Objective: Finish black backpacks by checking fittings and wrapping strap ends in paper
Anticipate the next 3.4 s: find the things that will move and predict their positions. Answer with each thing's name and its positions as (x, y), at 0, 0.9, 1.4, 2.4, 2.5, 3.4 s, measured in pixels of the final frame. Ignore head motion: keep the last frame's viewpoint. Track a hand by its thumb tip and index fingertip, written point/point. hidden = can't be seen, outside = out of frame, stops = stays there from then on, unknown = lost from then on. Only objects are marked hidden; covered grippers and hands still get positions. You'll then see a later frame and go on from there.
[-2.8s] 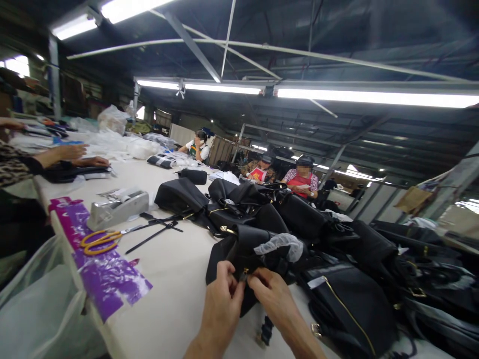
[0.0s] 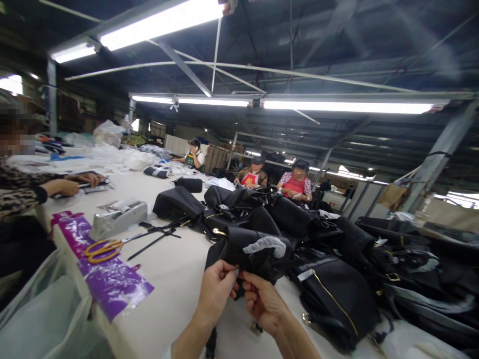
left hand: (240, 270)/(238, 274) (227, 270)/(237, 280) (232, 275)/(230, 279) (232, 283)/(238, 280) (233, 282)/(238, 278) (236, 286)/(232, 279)
right hand: (239, 270)/(243, 276) (237, 273)/(249, 284) unknown

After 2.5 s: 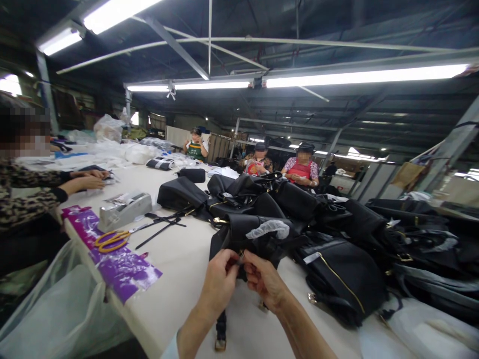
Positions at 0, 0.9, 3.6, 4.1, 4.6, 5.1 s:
black backpack with wrapped handle: (250, 244) (251, 247) hidden (271, 286) (284, 305) (275, 312)
black strap tag with gold ring: (159, 231) (159, 231) (165, 235) (191, 265) (269, 289) (264, 311)
left hand: (237, 268)/(242, 264) (241, 271)/(236, 264) (168, 239)/(165, 238) (184, 276)/(205, 262) (250, 331)/(281, 290) outside/(261, 341)

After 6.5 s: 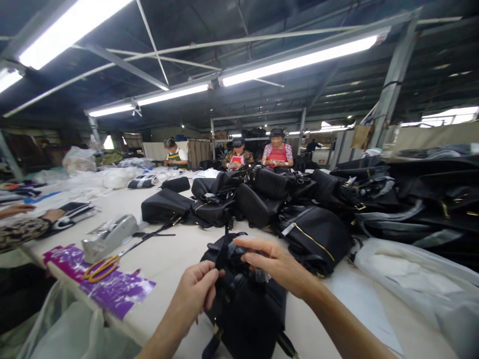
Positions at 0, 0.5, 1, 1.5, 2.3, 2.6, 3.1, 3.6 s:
black backpack with wrapped handle: (244, 299) (240, 293) (237, 291) (229, 290) (237, 273) stops
black strap tag with gold ring: (222, 257) (231, 271) (250, 248) (220, 324) (235, 314) (239, 319) stops
left hand: (221, 269)/(223, 282) (236, 273)/(235, 280) (242, 268)/(243, 283) (234, 292)/(223, 307) (233, 306)/(230, 300) (232, 331)/(229, 308) (237, 335)/(232, 320) (232, 335)/(229, 320)
right hand: (244, 258)/(231, 243) (240, 282)/(232, 244) (249, 240)/(254, 253) (231, 326)/(224, 326) (243, 314)/(250, 314) (245, 322)/(254, 316) (232, 330)/(229, 329) (237, 328)/(237, 334)

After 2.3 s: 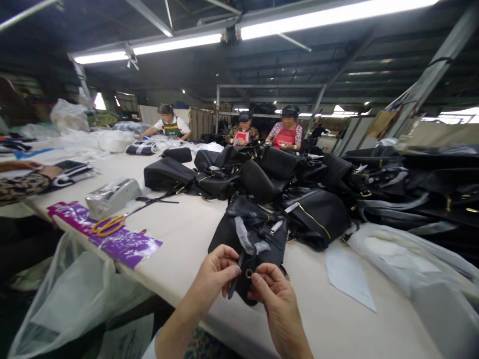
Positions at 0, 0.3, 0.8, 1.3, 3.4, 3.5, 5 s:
left hand: (244, 266)/(239, 261) (242, 285)/(237, 267) (244, 288)/(239, 277) (239, 288)/(235, 277) (245, 281)/(240, 287) (246, 281)/(241, 287) (237, 275)/(242, 282)
right hand: (253, 273)/(257, 273) (255, 279)/(259, 275) (242, 284)/(236, 283) (244, 283)/(242, 287) unknown

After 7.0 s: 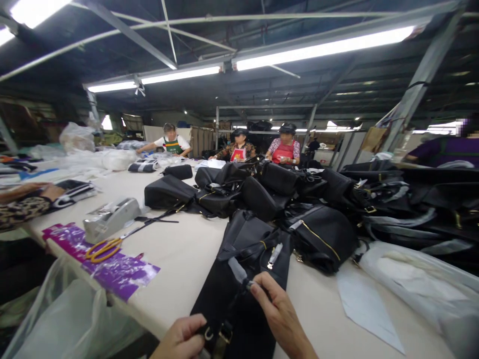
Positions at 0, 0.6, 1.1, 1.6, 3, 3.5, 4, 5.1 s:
black backpack with wrapped handle: (245, 284) (246, 282) (246, 284) (253, 278) hidden hidden (256, 268) (259, 271)
black strap tag with gold ring: (225, 315) (243, 314) (237, 305) (251, 323) hidden hidden (259, 324) (258, 336)
translucent white paper sheet: hidden hidden hidden hidden (355, 295) (357, 295) (360, 304) (274, 339)
left hand: (209, 340)/(210, 349) (252, 304)/(257, 310) (248, 291)/(247, 305) (255, 299)/(254, 316) unknown
right hand: (253, 283)/(256, 298) (255, 285)/(256, 302) (255, 285)/(255, 297) (260, 291)/(261, 305) (375, 321)/(364, 310) (373, 312)/(372, 320) (378, 306)/(372, 300) unknown

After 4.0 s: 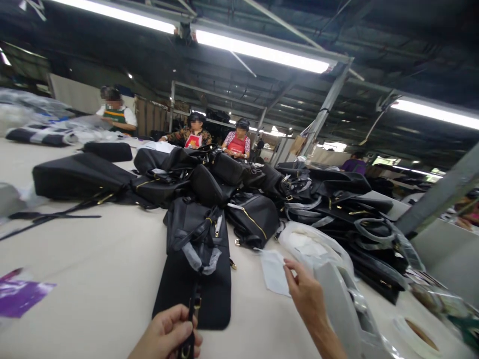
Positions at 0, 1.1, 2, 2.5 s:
black strap tag with gold ring: (190, 319) (186, 334) (181, 343) (178, 334)
translucent white paper sheet: (275, 272) (203, 330) outside (190, 334)
left hand: (198, 322)/(195, 327) (189, 330)/(183, 344) (188, 333)/(182, 347) (183, 328)/(176, 339)

